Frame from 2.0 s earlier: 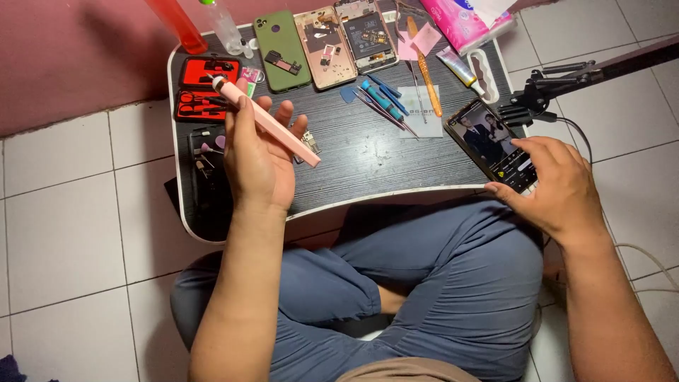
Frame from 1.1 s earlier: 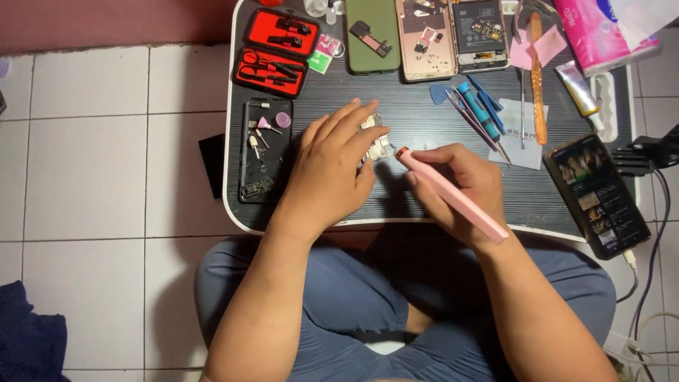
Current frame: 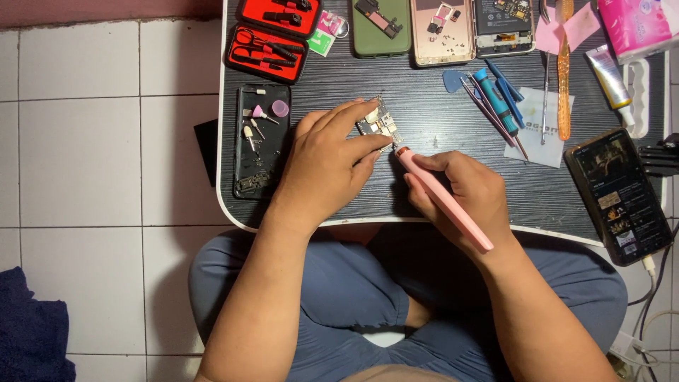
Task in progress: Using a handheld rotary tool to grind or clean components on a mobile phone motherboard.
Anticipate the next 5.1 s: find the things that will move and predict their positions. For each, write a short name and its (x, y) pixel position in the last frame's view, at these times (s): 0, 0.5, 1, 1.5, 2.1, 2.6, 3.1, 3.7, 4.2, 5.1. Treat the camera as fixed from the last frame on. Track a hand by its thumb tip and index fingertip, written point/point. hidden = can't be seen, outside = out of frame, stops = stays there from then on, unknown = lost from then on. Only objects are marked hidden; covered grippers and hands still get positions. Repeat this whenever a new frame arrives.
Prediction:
pink rotary tool: (445, 198) (473, 185) (474, 152) (466, 153) (463, 166) (459, 143) (454, 144) (453, 142) stops
phone motherboard: (378, 125) (375, 134) (375, 133) (372, 133) (363, 121) (358, 120) stops
left hand: (377, 154)/(387, 144) (367, 157)/(380, 112) (360, 158)/(368, 92) (357, 159)/(359, 83) (351, 150)/(366, 96) stops
right hand: (410, 177)/(422, 162) (423, 184)/(428, 160) (442, 155)/(428, 145) (437, 160)/(439, 151) (452, 177)/(445, 154) (449, 148)/(441, 137) (440, 148)/(435, 138) (439, 146)/(434, 137) stops

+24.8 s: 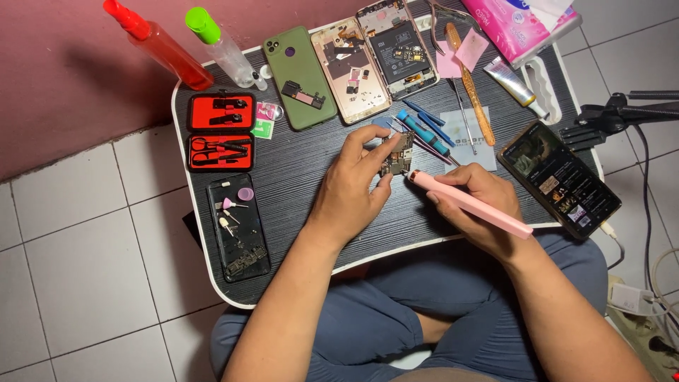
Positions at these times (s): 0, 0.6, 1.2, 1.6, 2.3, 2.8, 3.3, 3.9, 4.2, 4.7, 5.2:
pink rotary tool: (470, 204) (470, 204) (477, 206) (496, 161) (541, 108) (479, 224) (463, 235) (480, 235) (512, 222) (511, 106) (446, 184)
phone motherboard: (397, 155) (397, 155) (396, 153) (375, 154) (374, 159) (373, 161) (369, 165) (370, 164) (371, 164) (367, 163) (365, 165)
orange toothbrush: (469, 84) (469, 84) (469, 84) (469, 84) (483, 101) (432, 191) (420, 204) (431, 201) (460, 176) (490, 86) (480, 105)
left hand: (386, 176)/(401, 134) (386, 176)/(400, 134) (386, 175)/(398, 133) (375, 181)/(361, 145) (372, 182)/(366, 141) (374, 186)/(365, 144) (375, 187)/(364, 147) (374, 187)/(363, 148) (371, 185)/(362, 146) (372, 190)/(380, 175) (372, 186)/(378, 170)
right hand: (438, 199)/(441, 184) (439, 199)/(441, 184) (442, 196)/(449, 179) (466, 155)/(472, 133) (510, 126)/(517, 98) (467, 219)/(447, 201) (446, 227)/(433, 214) (464, 228)/(449, 213) (495, 220)/(485, 202) (488, 126)/(495, 91) (411, 191)/(428, 179)

